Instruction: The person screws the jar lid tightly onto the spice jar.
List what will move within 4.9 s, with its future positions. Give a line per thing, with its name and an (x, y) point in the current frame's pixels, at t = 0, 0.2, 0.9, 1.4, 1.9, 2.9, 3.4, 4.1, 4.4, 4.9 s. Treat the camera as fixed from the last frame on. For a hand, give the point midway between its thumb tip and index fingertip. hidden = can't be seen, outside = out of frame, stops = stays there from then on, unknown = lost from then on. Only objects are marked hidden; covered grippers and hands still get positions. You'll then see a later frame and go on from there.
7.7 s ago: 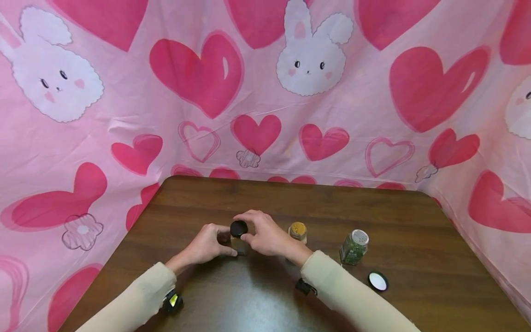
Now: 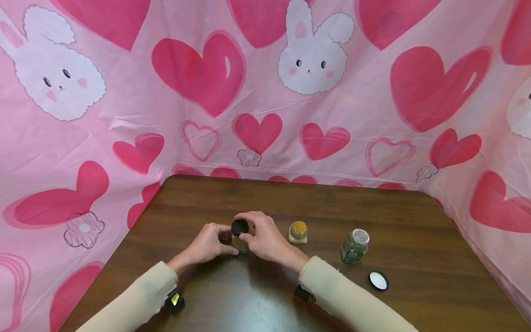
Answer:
left hand: (238, 249) (238, 249) (238, 249) (238, 248) (239, 247) (235, 237) (229, 241) (230, 240) (231, 241) (233, 244)
right hand: (235, 229) (235, 229) (236, 229) (237, 234) (241, 237) (247, 240) (250, 242) (254, 245) (255, 247) (257, 251)

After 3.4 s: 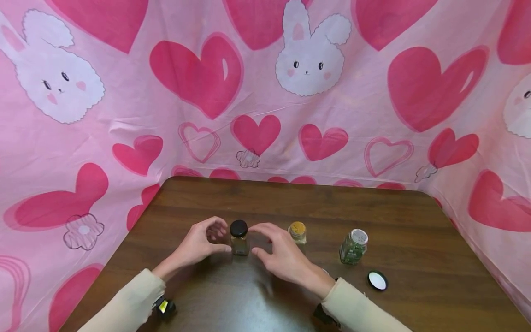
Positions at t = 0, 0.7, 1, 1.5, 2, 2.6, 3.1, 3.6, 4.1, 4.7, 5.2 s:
left hand: (228, 242) (228, 241) (230, 242) (232, 245) (242, 253) (252, 261) (258, 264) (265, 265) (270, 265) (274, 265) (276, 262)
right hand: (249, 243) (252, 246) (254, 248) (256, 252) (259, 257) (265, 261) (269, 265) (272, 268) (277, 269) (281, 272) (285, 275)

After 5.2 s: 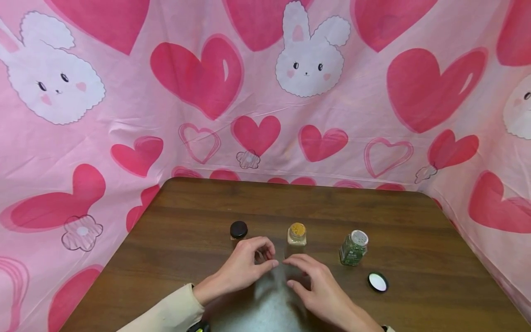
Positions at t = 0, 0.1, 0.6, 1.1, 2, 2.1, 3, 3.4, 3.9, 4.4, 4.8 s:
left hand: (276, 263) (277, 263) (281, 260) (283, 253) (288, 247) (289, 247) (292, 249) stops
right hand: (285, 276) (286, 277) (291, 279) (299, 279) (305, 281) (306, 281) (312, 280) (315, 281) stops

